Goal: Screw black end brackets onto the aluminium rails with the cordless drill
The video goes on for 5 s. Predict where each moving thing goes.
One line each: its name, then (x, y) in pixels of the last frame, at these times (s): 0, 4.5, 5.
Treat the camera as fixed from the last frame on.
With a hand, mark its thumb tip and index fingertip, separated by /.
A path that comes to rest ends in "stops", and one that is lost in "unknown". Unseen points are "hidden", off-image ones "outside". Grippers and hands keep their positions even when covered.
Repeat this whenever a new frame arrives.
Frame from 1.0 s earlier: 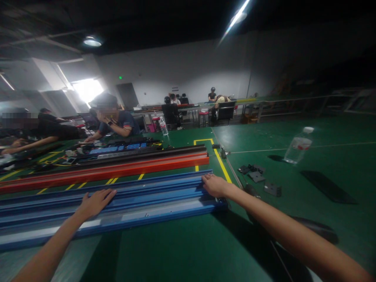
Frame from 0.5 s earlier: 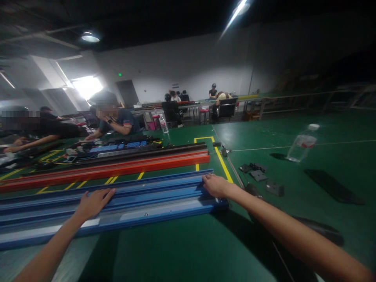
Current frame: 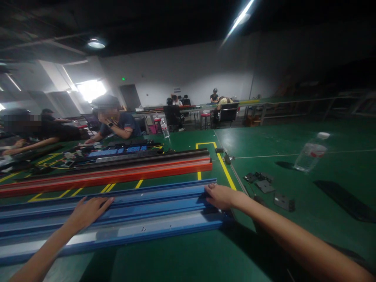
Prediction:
red aluminium rail: (112, 175) (111, 185) (110, 187)
right hand: (207, 197)/(206, 191) (203, 183)/(203, 174) (204, 184)/(204, 176)

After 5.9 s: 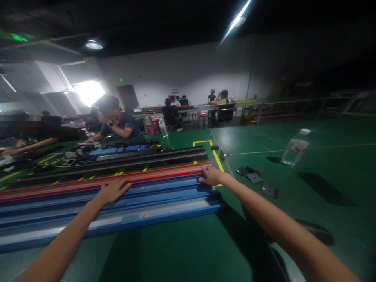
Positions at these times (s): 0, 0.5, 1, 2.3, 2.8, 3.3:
red aluminium rail: (112, 182) (111, 182) (109, 177) (119, 170) stops
right hand: (200, 179)/(200, 172) (199, 181)/(200, 172) (198, 183)/(202, 169) (196, 163)/(196, 158) (197, 167)/(197, 163) (198, 167)/(198, 163)

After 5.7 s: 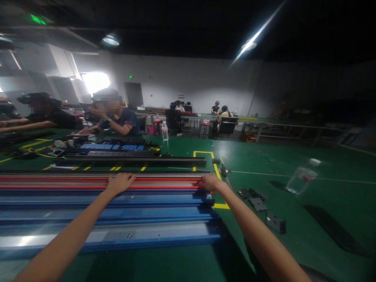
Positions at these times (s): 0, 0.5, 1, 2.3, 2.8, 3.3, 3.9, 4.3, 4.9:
shorter black rail: (126, 162) (126, 162) (130, 160) (132, 164) (129, 166) (129, 167) (133, 168) (135, 167) (131, 168)

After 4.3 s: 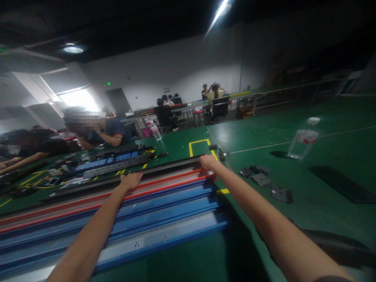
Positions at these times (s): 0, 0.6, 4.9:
blue rail with silver strip: (120, 249) (120, 249) (115, 223)
left hand: (143, 180)/(141, 176) (130, 191)/(132, 188) (70, 254)/(87, 239)
right hand: (200, 167)/(201, 162) (210, 176)/(207, 169) (223, 190)/(239, 201)

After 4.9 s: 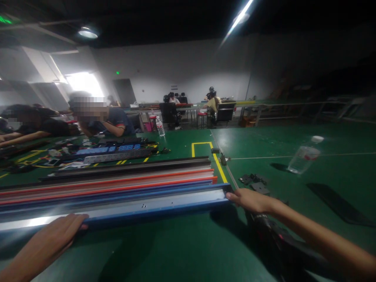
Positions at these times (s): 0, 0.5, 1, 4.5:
blue rail with silver strip: (117, 210) (124, 187) (128, 175) (122, 159)
left hand: (68, 235)/(85, 222) (93, 199)/(102, 194) (107, 183)/(114, 181) (141, 161)/(140, 158)

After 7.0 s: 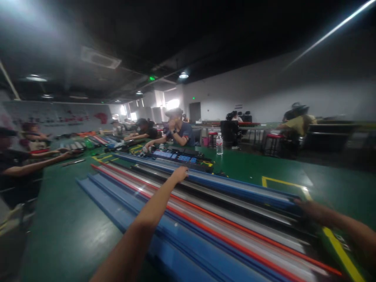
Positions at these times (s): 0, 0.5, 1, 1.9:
blue rail with silver strip: (191, 174) (182, 173) (186, 174) (186, 174)
left hand: (188, 175)/(188, 171) (185, 180)/(185, 176) (184, 182)/(184, 177) (186, 189)/(186, 190)

